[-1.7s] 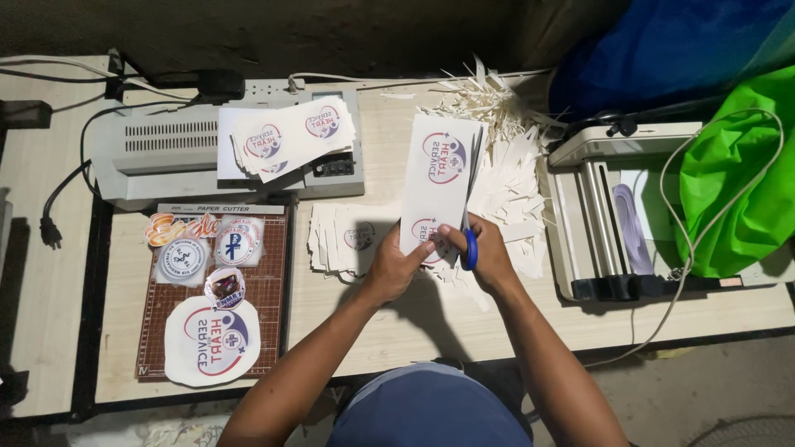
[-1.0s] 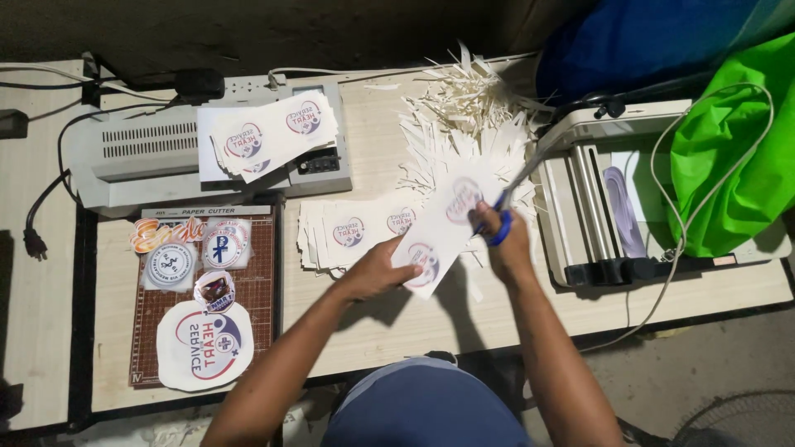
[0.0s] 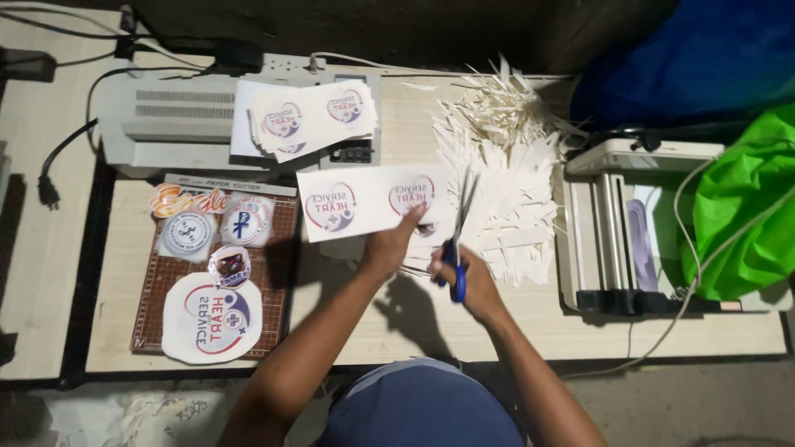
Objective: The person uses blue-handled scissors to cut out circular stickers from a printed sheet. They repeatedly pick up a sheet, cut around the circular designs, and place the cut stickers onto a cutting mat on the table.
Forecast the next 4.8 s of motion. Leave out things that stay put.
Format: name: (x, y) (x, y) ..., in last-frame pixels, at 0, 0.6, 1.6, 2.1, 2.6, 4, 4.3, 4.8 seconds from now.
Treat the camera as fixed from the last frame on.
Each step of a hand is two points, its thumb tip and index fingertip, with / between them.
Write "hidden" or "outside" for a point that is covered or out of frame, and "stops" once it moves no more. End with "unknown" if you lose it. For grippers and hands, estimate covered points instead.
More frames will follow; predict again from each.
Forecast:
blue-handled scissors: (455, 246) (440, 256) (473, 252) (494, 224) (434, 267) (447, 249) (451, 251) (462, 246)
white sheet with two heart logos: (370, 202) (370, 194) (417, 198) (456, 172) (409, 146) (432, 170) (438, 170) (454, 187)
left hand: (422, 209)/(421, 200) (424, 201)/(420, 190) (452, 224)/(450, 219) (448, 227)/(439, 211) (413, 194)/(409, 176) (427, 222)/(424, 197) (426, 225)/(423, 199) (434, 239)/(435, 216)
right hand: (434, 263)/(435, 258) (419, 278)/(423, 283) (451, 259)/(454, 268) (463, 234)/(469, 234) (412, 290)/(416, 289) (424, 264)/(432, 277) (429, 265)/(431, 272) (435, 245)/(436, 258)

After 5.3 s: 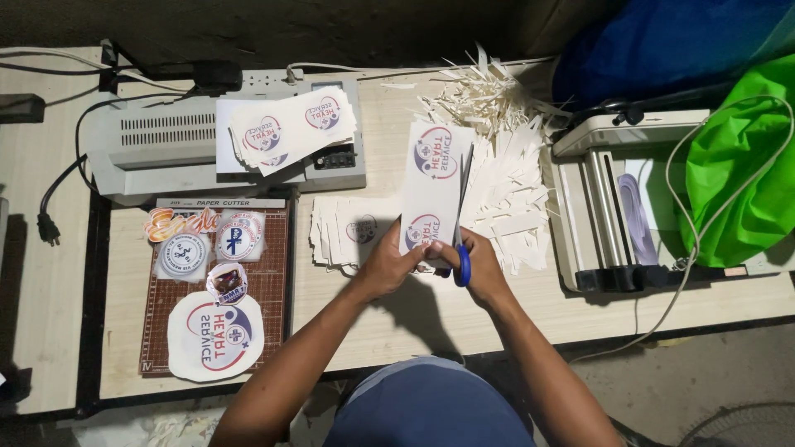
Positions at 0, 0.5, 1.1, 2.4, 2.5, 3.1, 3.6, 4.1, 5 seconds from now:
blue-handled scissors: (458, 238) (469, 224) (488, 232) (458, 245) (456, 246) (455, 256) (472, 241) (488, 224) (434, 256)
white sheet with two heart logos: (434, 191) (435, 196) (390, 227) (299, 127) stops
white sheet with two heart logos: (374, 227) (374, 227) (374, 227) (374, 227) (374, 227) (382, 140) (376, 151) (391, 177) (335, 134)
left hand: (427, 246)/(426, 219) (432, 249)/(433, 227) (355, 208)/(351, 199) (350, 204)/(337, 187) (357, 205)/(339, 187) (362, 206)/(352, 205) (365, 219)/(363, 216) (372, 235)/(373, 222) (395, 213)/(395, 203)
right hand: (435, 243)/(430, 243) (446, 235)/(446, 239) (463, 250)/(464, 249) (440, 259)/(442, 263) (438, 261)/(439, 263) (437, 270)/(441, 271) (450, 247)/(454, 248) (461, 234)/(471, 242) (415, 273)/(417, 272)

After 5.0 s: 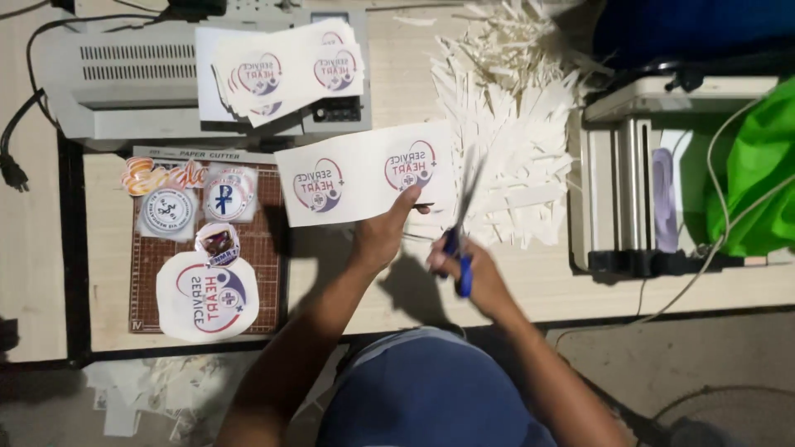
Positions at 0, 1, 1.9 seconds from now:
blue-handled scissors: (457, 236) (454, 249) (479, 243)
white sheet with two heart logos: (364, 174) (364, 172) (399, 183)
left hand: (418, 188)/(418, 173) (430, 185)/(428, 166) (456, 214)/(452, 195)
right hand: (434, 256)/(436, 251) (428, 270)/(433, 271) (452, 259)/(453, 265)

